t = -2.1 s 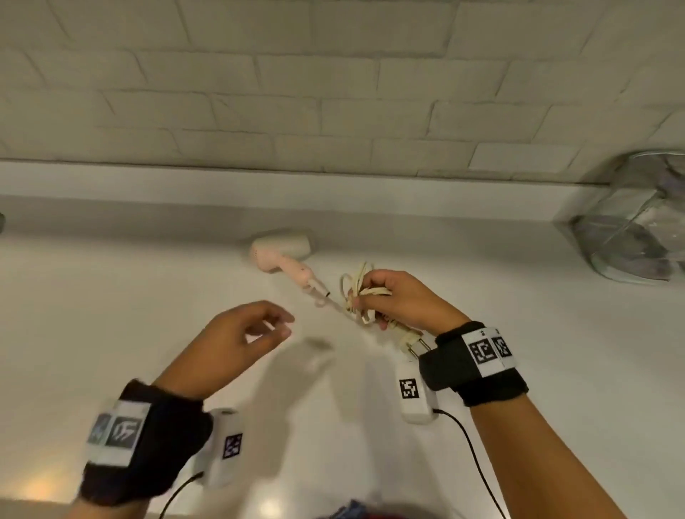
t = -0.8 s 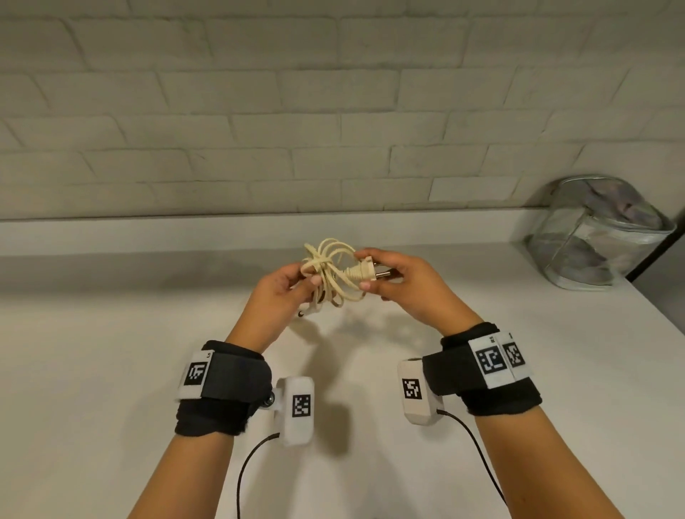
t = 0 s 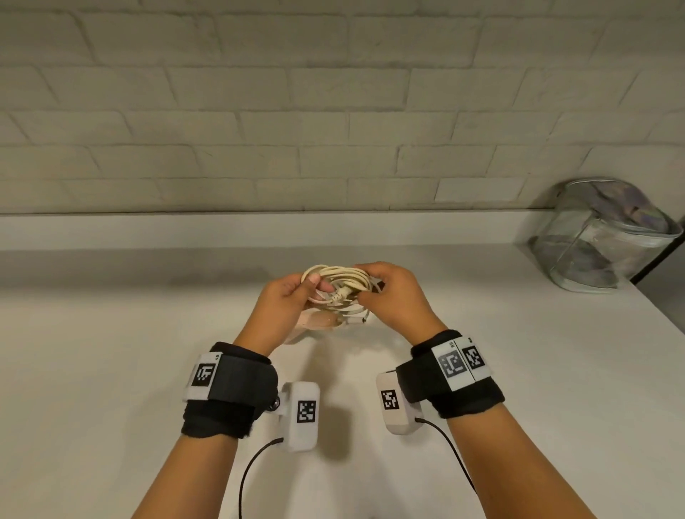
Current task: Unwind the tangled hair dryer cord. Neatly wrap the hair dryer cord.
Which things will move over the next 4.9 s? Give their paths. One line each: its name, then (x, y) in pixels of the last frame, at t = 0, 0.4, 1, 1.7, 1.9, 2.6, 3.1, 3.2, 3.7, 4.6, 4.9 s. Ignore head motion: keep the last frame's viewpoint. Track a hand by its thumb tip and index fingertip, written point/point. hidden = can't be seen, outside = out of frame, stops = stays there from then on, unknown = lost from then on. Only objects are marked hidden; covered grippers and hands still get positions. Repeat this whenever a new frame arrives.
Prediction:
pink and white hair dryer with cream cord: (323, 315) (329, 318) (328, 304) (330, 314) (334, 312) (307, 318) (309, 320) (305, 321) (309, 323) (299, 357) (296, 358)
left hand: (317, 273)/(332, 288) (314, 269)/(320, 278) (309, 281)/(321, 277) (328, 281)/(330, 296) (332, 274)/(330, 297) (288, 265)/(295, 284) (297, 260)/(303, 282) (272, 256)/(281, 275) (303, 255)/(321, 260) (197, 224)/(226, 234) (89, 323)/(133, 298)
right hand: (358, 292)/(346, 272) (365, 297)/(366, 283) (365, 277)/(363, 250) (342, 310)/(347, 295) (334, 285)/(341, 285) (376, 306)/(382, 302) (359, 278)/(358, 285) (389, 247)/(389, 258) (385, 257)/(379, 255) (350, 406)/(315, 402) (317, 435)/(278, 417)

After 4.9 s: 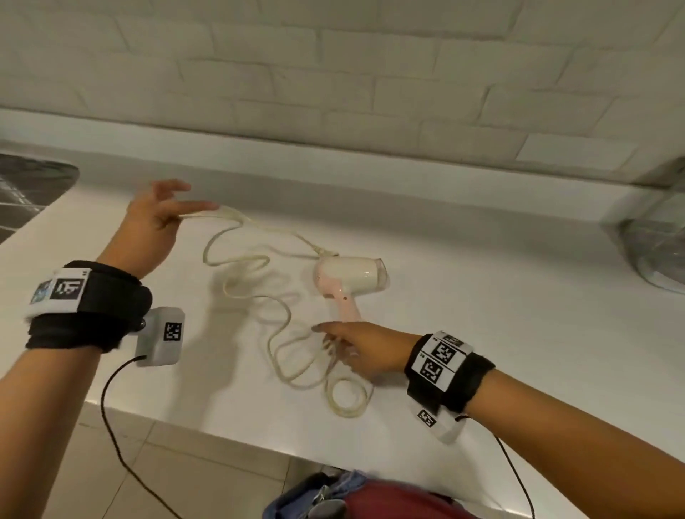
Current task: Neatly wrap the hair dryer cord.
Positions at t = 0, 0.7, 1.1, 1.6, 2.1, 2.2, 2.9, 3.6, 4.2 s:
pink and white hair dryer with cream cord: (340, 287) (344, 290) (352, 275) (376, 312) (395, 315) (393, 311) (379, 310) (374, 319) (369, 318)
left hand: (169, 215)/(205, 202) (358, 401)/(364, 377) (335, 309)/(332, 314) (316, 205)/(319, 210) (318, 221)/(322, 228) (305, 198)/(313, 207) (394, 172)/(383, 173) (358, 208)/(361, 229) (361, 239)/(363, 245)
right hand: (348, 359)/(315, 335) (402, 373)/(386, 378) (382, 318)/(376, 305) (392, 187)/(383, 202) (456, 193)/(442, 186) (456, 188)/(439, 181) (396, 187)/(368, 193) (416, 188)/(412, 205) (410, 182)/(397, 196)

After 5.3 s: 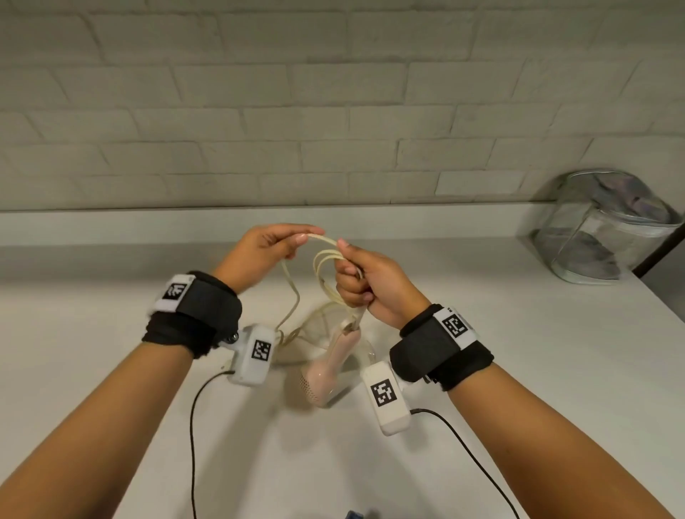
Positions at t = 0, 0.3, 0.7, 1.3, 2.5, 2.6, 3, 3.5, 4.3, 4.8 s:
left hand: (308, 238)/(325, 231) (295, 279)/(313, 282) (271, 260)/(284, 244) (330, 298)/(322, 308) (265, 285)/(249, 304) (237, 293)/(228, 319) (306, 300)/(301, 275) (258, 273)/(271, 282) (311, 221)/(293, 251) (261, 276)/(257, 293)
right hand: (340, 239)/(354, 272) (366, 244)/(371, 260) (353, 246)/(356, 265) (334, 238)/(327, 254) (334, 241)/(347, 271) (351, 235)/(362, 265) (343, 231)/(353, 262) (368, 238)/(365, 257) (301, 238)/(290, 288) (345, 234)/(348, 268)

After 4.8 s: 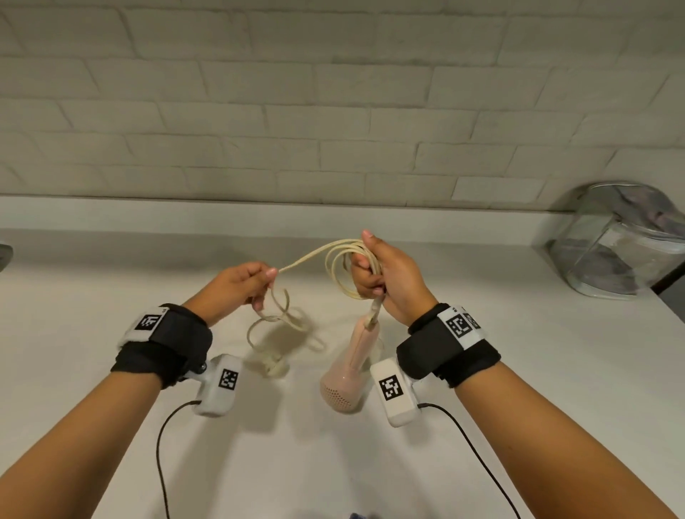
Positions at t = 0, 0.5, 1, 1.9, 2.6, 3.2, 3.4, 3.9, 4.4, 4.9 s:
pink and white hair dryer with cream cord: (349, 372) (340, 371) (337, 372) (353, 374) (348, 372) (340, 365) (341, 362) (331, 368) (339, 371) (341, 367)
left hand: (279, 270)/(274, 287) (314, 316)/(306, 311) (325, 272)/(292, 261) (203, 271)/(214, 278) (228, 320)/(230, 328) (232, 287)/(239, 278) (258, 312)/(259, 317) (310, 232)/(311, 240) (286, 251)/(284, 269) (244, 322)/(250, 321)
right hand: (365, 233)/(367, 267) (347, 233)/(329, 253) (311, 241)/(306, 279) (340, 262)/(355, 270) (367, 236)/(367, 264) (386, 236)/(372, 249) (384, 233)/(370, 243) (323, 248)/(317, 255) (349, 239)/(355, 272) (371, 224)/(366, 252)

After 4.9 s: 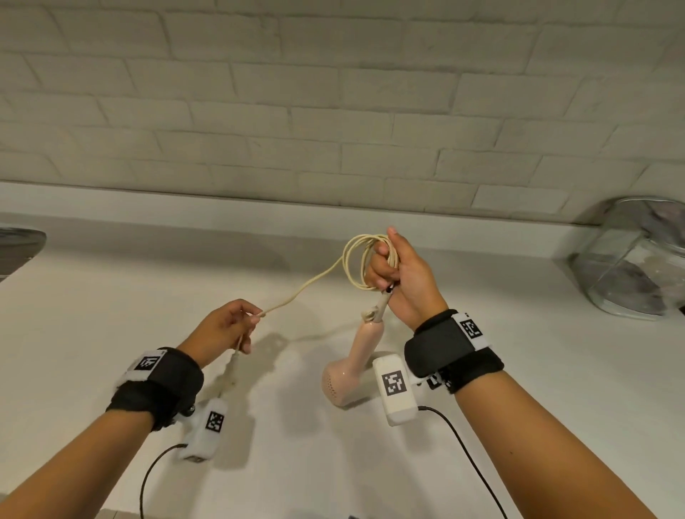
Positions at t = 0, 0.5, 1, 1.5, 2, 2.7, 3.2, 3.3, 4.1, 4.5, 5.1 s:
pink and white hair dryer with cream cord: (352, 368) (340, 368) (344, 375) (334, 376) (335, 379) (336, 377) (334, 376) (334, 375) (336, 382) (322, 377) (307, 364)
left hand: (259, 318)/(265, 318) (371, 286)/(364, 290) (361, 235)/(350, 232) (356, 284)/(332, 292) (348, 288)/(333, 303) (330, 262)/(329, 282) (335, 252)/(342, 266) (328, 254)/(336, 260) (335, 264)/(342, 279) (338, 261)/(336, 277) (326, 266)/(326, 290)
right hand: (390, 228)/(383, 255) (347, 273)/(320, 263) (357, 240)/(344, 300) (383, 237)/(348, 281) (404, 223)/(385, 225) (359, 280)/(342, 273) (333, 322)/(318, 287) (330, 318)/(321, 276) (420, 174)/(404, 170) (361, 261)/(346, 247) (339, 292)/(330, 293)

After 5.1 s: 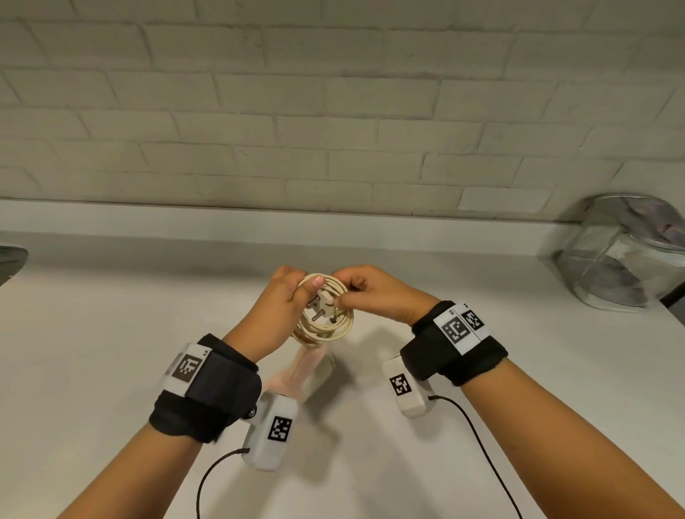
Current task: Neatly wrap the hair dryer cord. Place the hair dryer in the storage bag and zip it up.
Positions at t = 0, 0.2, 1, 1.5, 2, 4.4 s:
pink and white hair dryer with cream cord: (301, 372) (301, 370) (302, 371) (315, 370) (382, 389) (335, 397)
left hand: (316, 273)/(317, 297) (313, 268)/(319, 290) (312, 267)/(329, 287) (333, 268)/(351, 286) (401, 331)/(398, 342) unknown
right hand: (330, 299)/(321, 301) (332, 315)/(320, 278) (320, 258)/(336, 227) (396, 307)/(363, 280) (440, 369)/(413, 341) unknown

